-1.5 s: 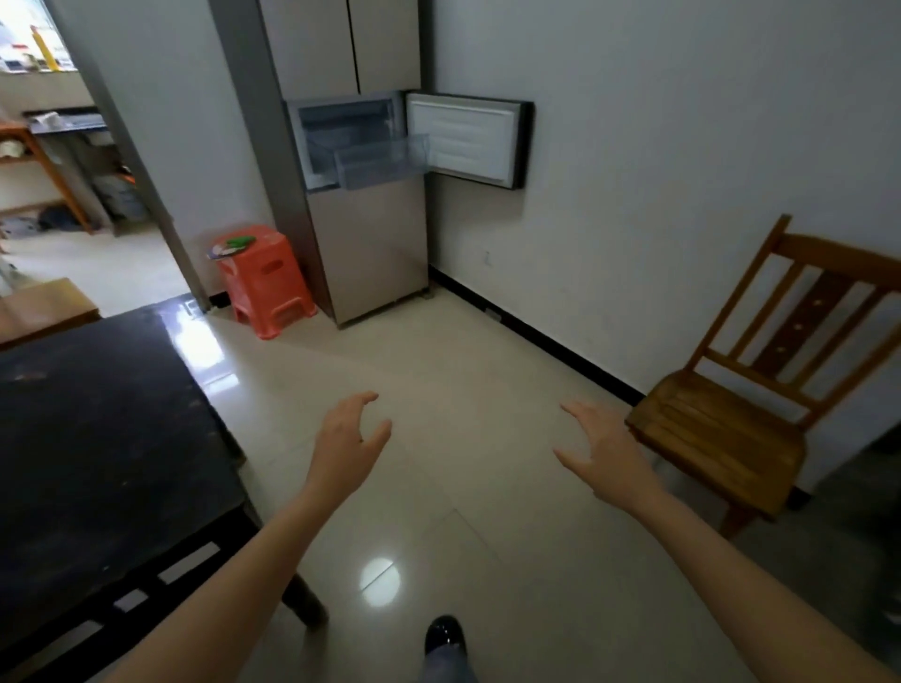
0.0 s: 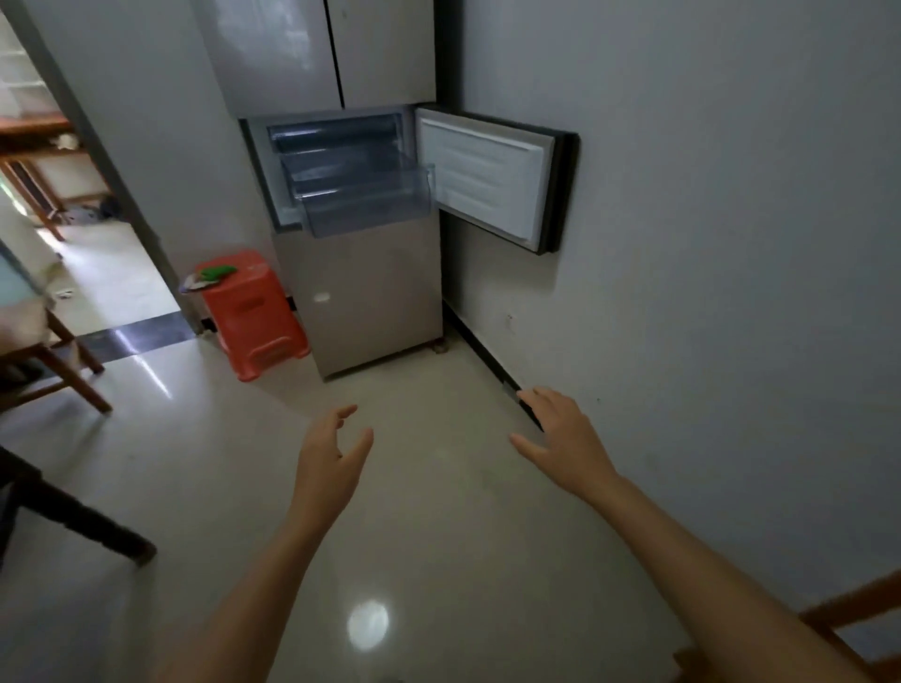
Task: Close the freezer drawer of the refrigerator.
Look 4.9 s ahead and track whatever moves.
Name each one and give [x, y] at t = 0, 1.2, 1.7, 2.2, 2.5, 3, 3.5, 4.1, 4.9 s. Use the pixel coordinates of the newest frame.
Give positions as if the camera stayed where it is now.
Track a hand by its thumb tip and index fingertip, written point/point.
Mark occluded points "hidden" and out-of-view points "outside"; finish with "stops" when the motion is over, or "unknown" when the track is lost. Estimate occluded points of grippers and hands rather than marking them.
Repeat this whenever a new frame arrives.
clear plastic freezer drawer: [363, 199] [363, 199] [363, 199] [363, 199] [363, 195] [358, 189] [349, 177] [344, 169] [340, 168]
left hand: [364, 428]/[354, 405] [333, 259]/[323, 250] [357, 232]/[344, 227] [338, 227]/[321, 191] [337, 214]/[325, 198] [336, 221]/[318, 183] [324, 186]/[304, 158] [325, 182]/[305, 155] [383, 176]/[378, 154]
right hand: [504, 431]/[518, 387] [431, 238]/[431, 221] [412, 209]/[411, 196] [398, 210]/[389, 182] [395, 202]/[389, 183] [391, 200]/[379, 172] [372, 182]/[366, 161] [363, 161]/[357, 147] [448, 140]/[450, 127]

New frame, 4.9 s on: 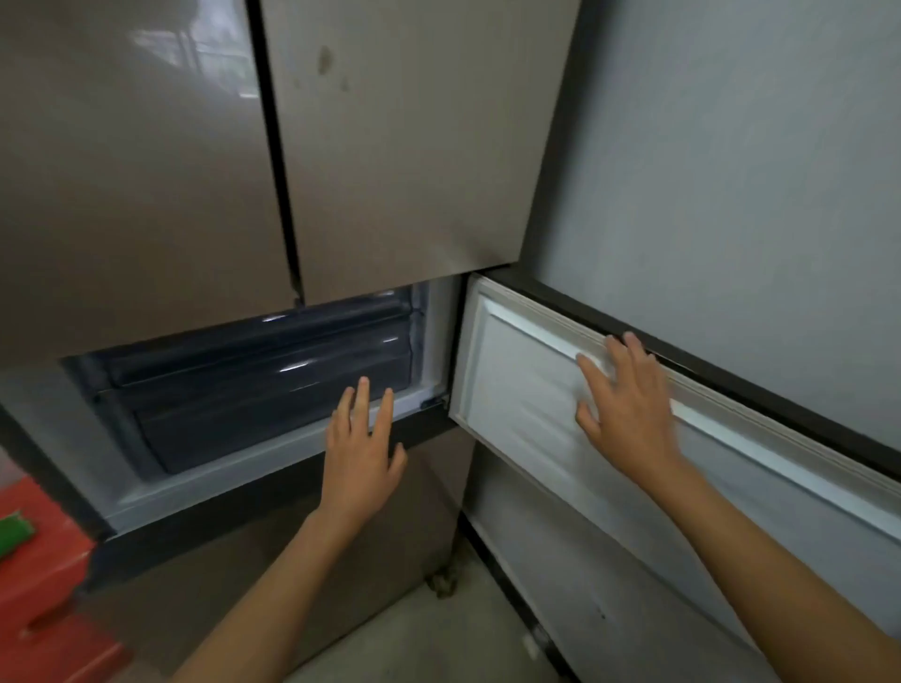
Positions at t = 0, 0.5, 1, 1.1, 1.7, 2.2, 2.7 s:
freezer door with white lining: [662, 472] [705, 486] [736, 658] [680, 656] [381, 604] [302, 460] [288, 440]
left hand: [396, 454]/[383, 396] [554, 504]/[531, 440] [664, 590]/[630, 506] [691, 643]/[651, 548] outside/[319, 563] [185, 530]/[100, 444] [149, 458]/[84, 368]
right hand: [588, 402]/[588, 362] [840, 474]/[860, 436] [769, 514]/[775, 538] [702, 529]/[717, 544] [379, 550]/[323, 505] [237, 471]/[192, 408] [187, 447]/[172, 377]

